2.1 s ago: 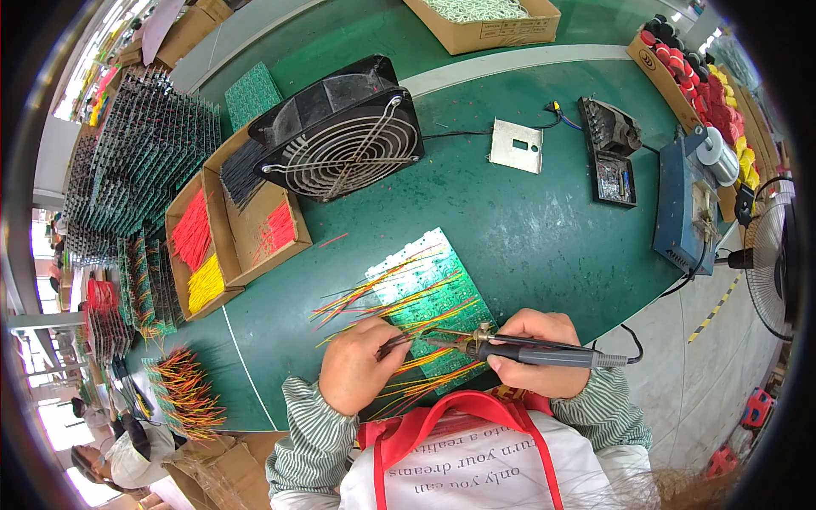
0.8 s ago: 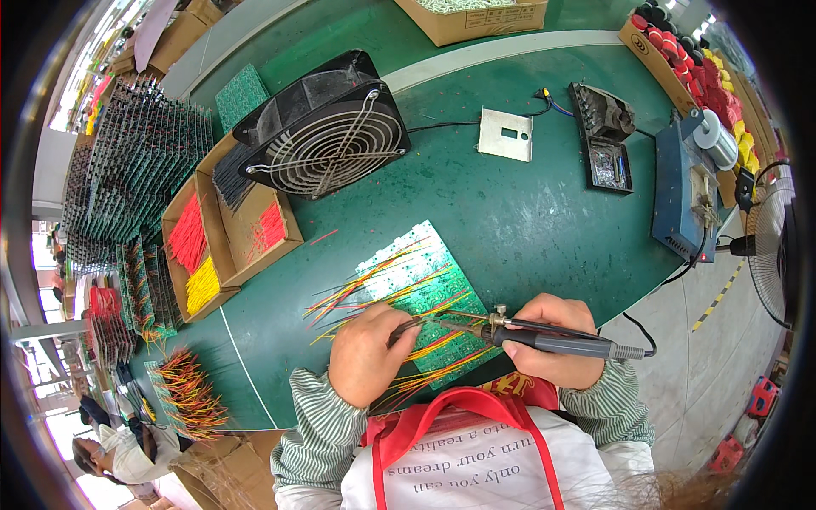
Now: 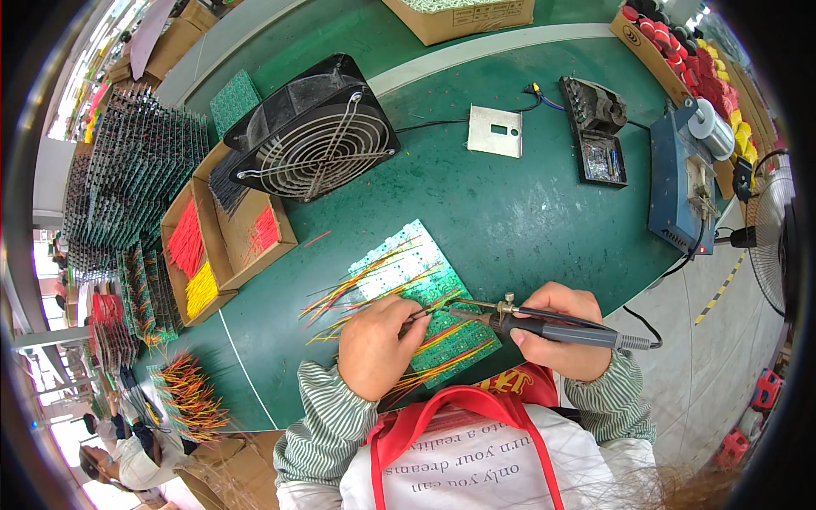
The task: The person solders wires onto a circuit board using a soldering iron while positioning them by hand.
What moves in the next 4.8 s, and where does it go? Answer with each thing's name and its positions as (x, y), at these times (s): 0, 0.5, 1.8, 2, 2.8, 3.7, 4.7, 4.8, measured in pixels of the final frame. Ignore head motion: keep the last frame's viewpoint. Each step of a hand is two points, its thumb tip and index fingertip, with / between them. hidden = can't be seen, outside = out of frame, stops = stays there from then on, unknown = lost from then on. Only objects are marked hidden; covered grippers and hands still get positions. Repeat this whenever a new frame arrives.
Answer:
grey soldering iron: (543, 329) (558, 326) (574, 332) (560, 358) (521, 369) (539, 362) (562, 355) (560, 354)
small bunch of black wires: (412, 317) (405, 318) (432, 304) (372, 328) (398, 360) (413, 352) (433, 343) (433, 342)
left hand: (423, 320)/(415, 313) (403, 318)/(397, 311) (435, 310)/(427, 302) (379, 335)/(372, 328) (407, 364)/(399, 359) (423, 353)/(415, 347) (441, 345)/(433, 340) (443, 344)/(435, 339)
right hand: (518, 334)/(528, 319) (530, 331)/(541, 314) (547, 340)/(561, 321) (534, 367)/(548, 349) (493, 380)/(502, 362) (515, 371)/(526, 354) (535, 361)/(547, 347) (534, 359)/(545, 346)

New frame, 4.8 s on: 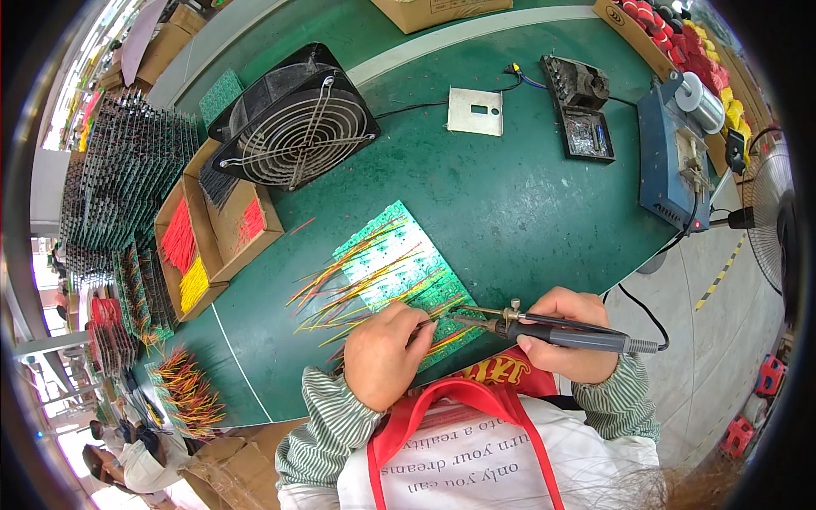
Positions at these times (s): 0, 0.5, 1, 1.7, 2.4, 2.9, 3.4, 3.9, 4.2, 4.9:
grey soldering iron: (551, 333) (560, 331) (574, 328) (577, 327) (539, 380) (526, 376) (545, 372) (544, 370) (552, 364) (499, 313)
small bunch of black wires: (421, 325) (419, 326) (436, 317) (437, 312) (394, 376) (394, 373) (395, 371) (418, 363) (419, 359) hidden
left hand: (430, 327)/(422, 322) (428, 329)/(420, 324) (437, 319)/(430, 315) (446, 311)/(438, 310) (407, 372)/(402, 370) (410, 369)/(406, 366) (406, 368)/(401, 365) (426, 362)/(422, 358) (427, 360)/(422, 357) (239, 265)/(235, 264)
right hand: (523, 339)/(534, 325) (531, 338)/(544, 321) (546, 332)/(558, 318) (546, 331)/(559, 317) (509, 390)/(519, 374) (495, 386)/(504, 372) (514, 382)/(525, 366) (515, 378)/(527, 362) (521, 373)/(534, 357) (481, 335)/(496, 300)

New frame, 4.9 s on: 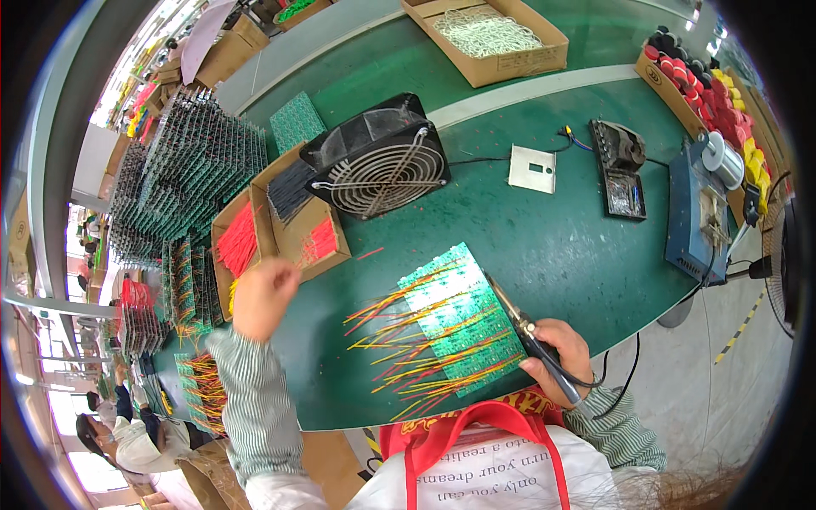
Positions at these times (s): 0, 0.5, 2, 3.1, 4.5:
grey soldering iron: (535, 347) (520, 342) (581, 373) (588, 376) (595, 362)
green circuit board panel with attached wires: (462, 319) (446, 312) stops
few black wires: hidden (305, 193) (440, 365) (459, 367) (480, 354)
left hand: (299, 280)/(295, 278) (302, 199)/(302, 195) (440, 367)/(438, 362) (468, 367)/(460, 366) (484, 358)/(477, 356)
right hand: (518, 365)/(534, 335) (496, 360)/(511, 322) (554, 379)/(569, 359) (561, 380)/(573, 367) (567, 367)/(581, 350)

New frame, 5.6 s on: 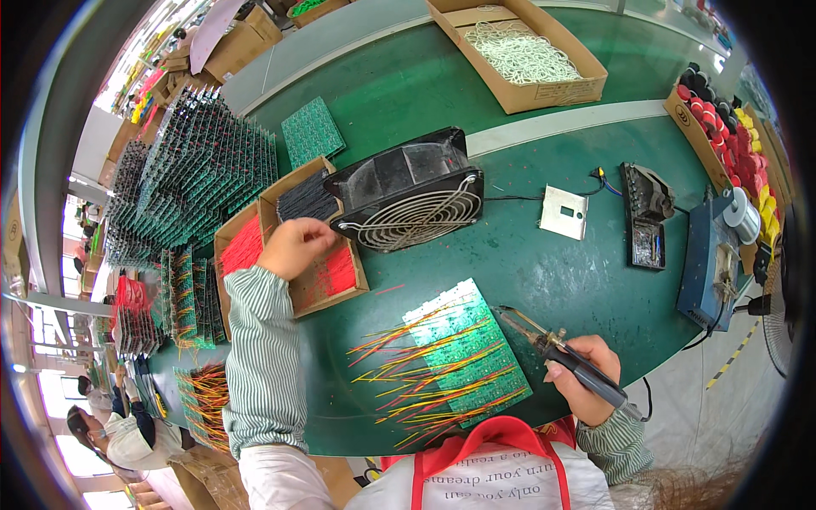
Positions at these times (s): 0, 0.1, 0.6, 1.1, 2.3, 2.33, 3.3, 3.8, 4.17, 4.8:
grey soldering iron: (571, 362) (570, 360) (563, 362) (554, 368) (520, 383) (521, 382) (523, 378) (551, 367) (537, 362) (527, 359)
small bunch of short red wires: hidden hidden (339, 252) (339, 250) (312, 239) (312, 239) (377, 304) (415, 341) stops
left hand: (330, 243)/(330, 236) (339, 261)/(338, 252) (339, 256)/(334, 250) (339, 254)/(331, 254) (317, 242)/(318, 237) (317, 242)/(318, 237) (510, 423)/(516, 411) (416, 348)/(411, 344) (424, 344)/(417, 340) (425, 344)/(417, 344)
right hand: (549, 368)/(562, 351) (547, 367)/(561, 348) (540, 367)/(553, 350) (531, 373)/(545, 354) (503, 399)/(514, 373) (503, 398)/(516, 372) (492, 386)/(503, 351) (522, 376)/(533, 352) (507, 368)/(519, 350) (498, 367)/(509, 349)

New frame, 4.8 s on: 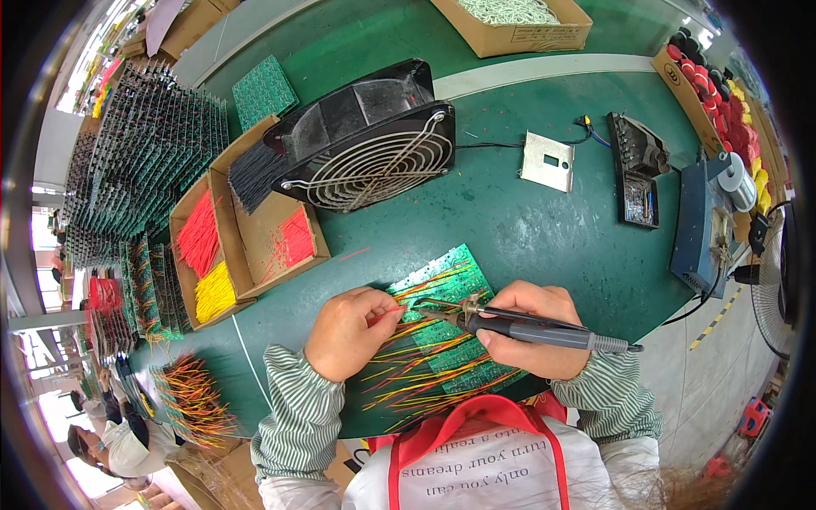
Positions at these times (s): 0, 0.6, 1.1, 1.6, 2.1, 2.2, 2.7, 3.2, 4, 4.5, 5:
grey soldering iron: (516, 329) (543, 324) (536, 322) (564, 319) (558, 313) (556, 311) (582, 310) (578, 303) (539, 358) (529, 354) (555, 350)
small bunch of short red wires: (393, 310) (412, 301) (416, 299) (421, 294) (434, 287) (434, 287) (443, 276) (454, 275) (405, 338) (407, 336) (429, 329)
left hand: (398, 313)/(390, 313) (412, 305)/(406, 300) (418, 303)/(410, 299) (420, 299)/(414, 294) (437, 291)/(428, 290) (437, 292)/(429, 290) (436, 279)/(428, 276) (457, 279)/(448, 277) (409, 344)/(403, 340) (412, 341)/(404, 339) (430, 333)/(423, 329)
right hand: (484, 339)/(494, 318) (512, 328)/(524, 311) (505, 328)/(515, 310) (533, 324)/(545, 306) (528, 318)/(539, 301) (525, 318)/(536, 300) (554, 315)/(563, 296) (549, 309)/(558, 288) (509, 369)/(518, 349) (500, 363)/(511, 342) (526, 355)/(539, 339)

